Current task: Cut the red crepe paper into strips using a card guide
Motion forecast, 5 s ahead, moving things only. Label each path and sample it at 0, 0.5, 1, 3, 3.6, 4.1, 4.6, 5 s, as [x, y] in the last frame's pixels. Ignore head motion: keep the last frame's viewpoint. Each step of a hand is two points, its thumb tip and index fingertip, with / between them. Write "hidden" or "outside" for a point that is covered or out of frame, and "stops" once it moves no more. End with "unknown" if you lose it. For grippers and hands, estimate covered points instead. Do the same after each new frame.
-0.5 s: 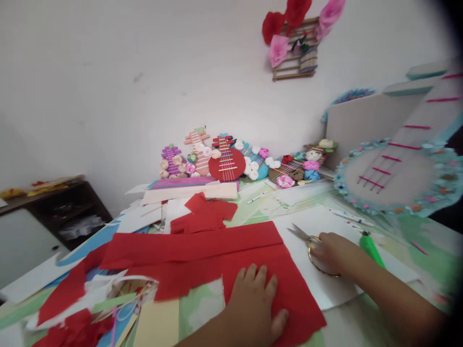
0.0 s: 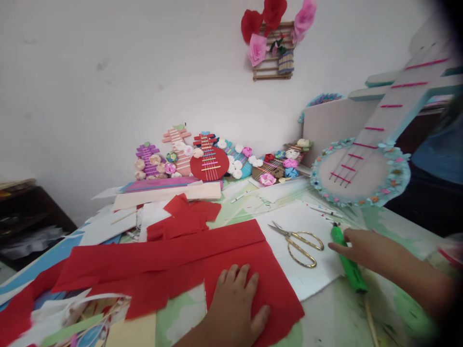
green utility knife: [347, 257] [360, 225] [268, 242] hidden hidden [276, 288] [232, 267] [225, 265]
pale yellow card: [133, 333] [133, 333] [133, 333] outside [182, 317] [218, 281] [218, 281] [212, 277]
left hand: [267, 307]/[257, 275] [244, 285]/[246, 272] [206, 250]/[208, 260] [140, 331]/[136, 314] unknown
right hand: [332, 244]/[344, 246] [368, 208]/[345, 207] [272, 233]/[273, 236] unknown

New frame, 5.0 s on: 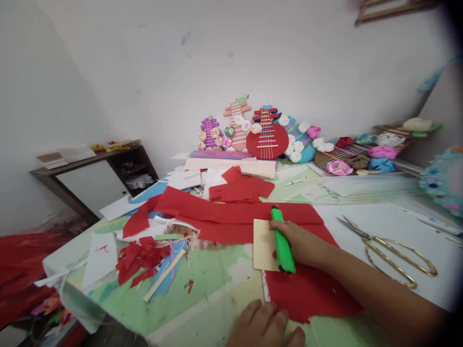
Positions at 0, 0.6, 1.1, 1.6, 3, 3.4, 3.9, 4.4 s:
green utility knife: [282, 240] [292, 247] [296, 255] [296, 257] [293, 265] [293, 266] [294, 265] [362, 202]
pale yellow card: [268, 245] [276, 252] [278, 261] [279, 262] [282, 271] stops
right hand: [277, 250]/[268, 228] [287, 259]/[275, 235] [293, 267]/[277, 242] [292, 268]/[276, 244] [294, 266]/[273, 250] [298, 265]/[273, 251] [296, 269]/[274, 253] [344, 192]/[331, 192]

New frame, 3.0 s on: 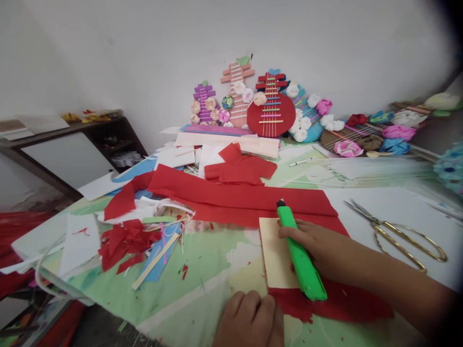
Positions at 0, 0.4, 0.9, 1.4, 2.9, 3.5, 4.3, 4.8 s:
green utility knife: [299, 251] [299, 251] [300, 251] [399, 186] [352, 221] [356, 222] [357, 223] [353, 222]
left hand: [271, 312]/[280, 312] [278, 321]/[280, 309] [283, 270]/[284, 259] [294, 261]/[285, 251] [307, 259]/[299, 231] [306, 260]/[296, 228] unknown
right hand: [300, 251]/[277, 235] [304, 251]/[277, 236] [303, 255]/[279, 238] [380, 172]/[354, 172] [306, 214]/[308, 213] [311, 215]/[310, 212] [308, 215]/[312, 212] [306, 215]/[309, 214]

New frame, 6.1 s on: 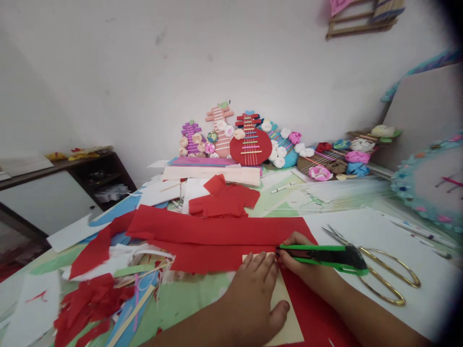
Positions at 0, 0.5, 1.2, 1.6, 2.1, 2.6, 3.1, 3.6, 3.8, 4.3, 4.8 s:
right hand: [282, 251]/[287, 253] [281, 252]/[288, 253] [281, 251]/[289, 254] [281, 251]/[288, 254] [281, 252]/[288, 256] [282, 252]/[290, 257] [284, 256]/[290, 258] [285, 257]/[291, 257] [284, 256]/[289, 258] [284, 257]/[290, 260] [287, 259]/[292, 261]

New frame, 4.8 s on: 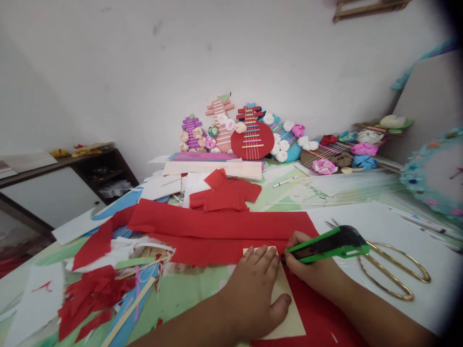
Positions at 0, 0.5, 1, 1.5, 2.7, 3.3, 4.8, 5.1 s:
green utility knife: [327, 246] [326, 245] [327, 248] [324, 246] [320, 242] [316, 239] [311, 245] [316, 245]
right hand: [289, 252]/[294, 254] [288, 254]/[294, 256] [289, 258]/[296, 260] [289, 257]/[297, 262] [288, 256]/[296, 261] [287, 254]/[300, 261] [287, 265]/[299, 273] [288, 264]/[300, 269]

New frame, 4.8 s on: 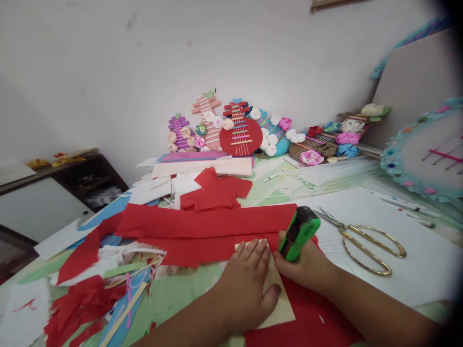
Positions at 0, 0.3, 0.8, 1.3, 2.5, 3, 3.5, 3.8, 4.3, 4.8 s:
green utility knife: [298, 234] [302, 233] [302, 233] [298, 231] [299, 234] [297, 234] [305, 245] [298, 228] [310, 231] [336, 235]
right hand: [276, 256]/[288, 262] [277, 255]/[288, 258] [276, 254]/[290, 262] [275, 253]/[289, 259] [275, 254]/[286, 259] [277, 257]/[288, 262] [279, 262]/[287, 271] [274, 248]/[290, 255] [285, 232]/[278, 241] [283, 252]/[289, 246]

